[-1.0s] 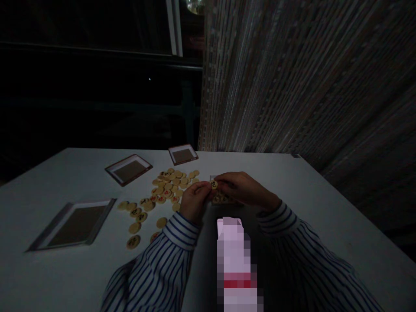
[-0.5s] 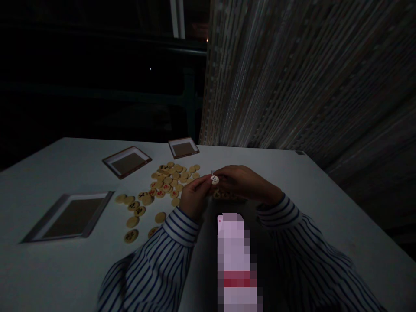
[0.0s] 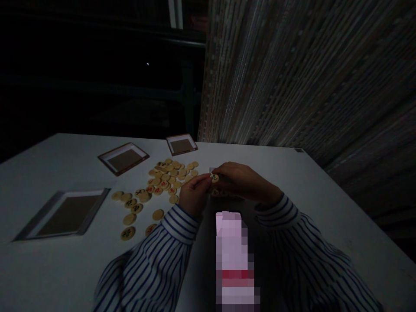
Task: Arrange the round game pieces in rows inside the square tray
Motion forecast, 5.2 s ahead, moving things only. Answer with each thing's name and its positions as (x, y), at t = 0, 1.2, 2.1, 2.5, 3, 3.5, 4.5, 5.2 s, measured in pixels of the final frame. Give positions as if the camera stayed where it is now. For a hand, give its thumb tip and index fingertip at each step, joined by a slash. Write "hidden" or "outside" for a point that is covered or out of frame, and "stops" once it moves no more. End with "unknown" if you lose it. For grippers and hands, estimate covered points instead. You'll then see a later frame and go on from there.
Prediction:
round wooden game piece with black character: (215, 179) (229, 172) (228, 178) (228, 179) (228, 180) stops
left hand: (213, 179)/(211, 176) (212, 188)/(213, 183) (211, 190)/(215, 185) stops
right hand: (216, 185)/(211, 177) (231, 175)/(227, 169) (228, 178)/(227, 177) (229, 178)/(228, 177) (232, 178)/(228, 179) (233, 178)/(228, 180) (233, 181)/(227, 182) (239, 174)/(233, 173)

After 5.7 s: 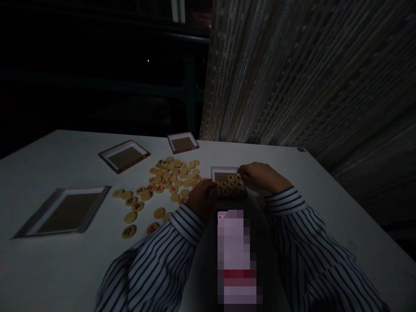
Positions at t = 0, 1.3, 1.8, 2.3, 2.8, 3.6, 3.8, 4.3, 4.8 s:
left hand: (214, 191)/(217, 186) (212, 187)/(216, 184) (217, 197)/(221, 195) (210, 211)/(212, 212) (170, 207)/(173, 208) (120, 194)/(126, 192) (118, 195)/(125, 193) (118, 197)/(128, 193) (119, 199)/(130, 192)
right hand: (243, 174)/(240, 174) (240, 173)/(239, 174) (238, 200)/(234, 201) (240, 202)/(236, 203) (238, 203)/(234, 202) (222, 201)/(218, 200) (200, 204)/(198, 201) (149, 215)/(147, 200) (138, 212)/(138, 199)

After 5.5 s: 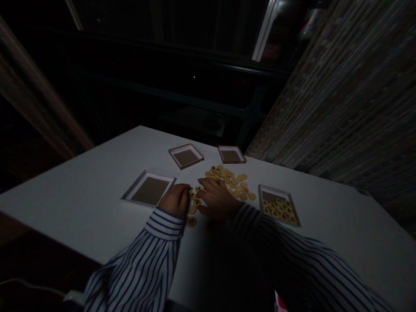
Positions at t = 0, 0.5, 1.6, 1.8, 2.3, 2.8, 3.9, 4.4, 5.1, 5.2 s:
round wooden game piece with black character: (197, 202) (198, 202) (217, 199) (224, 203) (238, 201) (249, 208) (266, 202) (278, 189) (274, 192) (274, 193)
left hand: (186, 191)/(190, 187) (186, 191)/(190, 187) (189, 189)/(192, 184) (194, 189)/(195, 184) (217, 199)/(218, 194) (245, 208)/(247, 207) (270, 201)/(265, 197) (281, 189)/(276, 186) (278, 195)/(272, 189) (278, 197)/(272, 190)
right hand: (199, 207)/(198, 197) (198, 207)/(198, 197) (218, 206)/(218, 197) (224, 208)/(225, 200) (238, 209)/(240, 201) (252, 215)/(252, 206) (277, 207)/(274, 199) (296, 192)/(288, 190) (288, 187)/(280, 184) (287, 187)/(279, 185)

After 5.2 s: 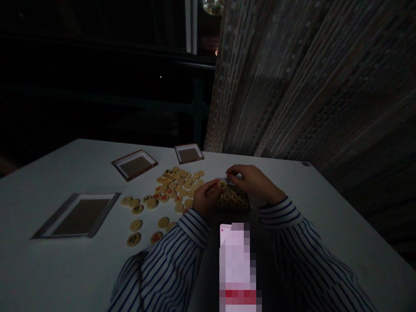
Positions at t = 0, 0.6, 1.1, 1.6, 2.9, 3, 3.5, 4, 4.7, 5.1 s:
right hand: (230, 176)/(225, 175) (228, 185)/(222, 184) stops

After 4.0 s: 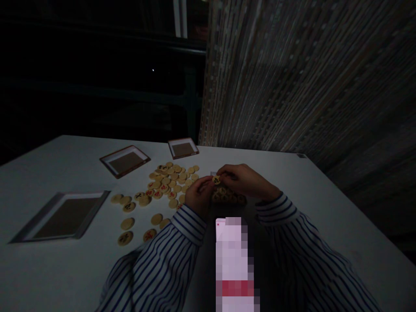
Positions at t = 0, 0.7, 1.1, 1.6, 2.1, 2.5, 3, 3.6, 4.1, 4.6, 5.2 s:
round wooden game piece with black character: (216, 179) (217, 180) (217, 182) (215, 181) (218, 178) (225, 176) (224, 180) (223, 182) (223, 184) stops
right hand: (224, 179)/(216, 177) (223, 178)/(216, 177) (223, 178)/(215, 177) (217, 185)/(213, 179) (221, 182)/(216, 177) (227, 179)/(224, 174) (225, 183)/(223, 179) (224, 184)/(222, 181) stops

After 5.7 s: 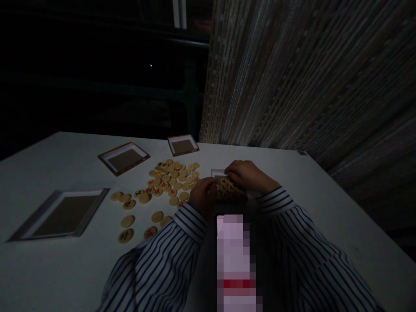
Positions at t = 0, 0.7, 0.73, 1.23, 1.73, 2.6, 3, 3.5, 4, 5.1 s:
left hand: (214, 185)/(217, 181) (214, 185)/(217, 181) (214, 185)/(217, 181) (216, 181)/(218, 176) (153, 137)/(155, 137) (144, 163)/(150, 162) (143, 166)/(147, 163) (146, 166)/(152, 163) (150, 169)/(157, 165) (156, 170)/(158, 169)
right hand: (229, 174)/(225, 173) (234, 165)/(229, 165) (234, 165)/(229, 165) (234, 165)/(229, 163) (232, 160)/(229, 157) (167, 163)/(167, 163) (166, 166)/(164, 166) (177, 159)/(179, 158) (185, 160)/(185, 162) (176, 160)/(177, 162)

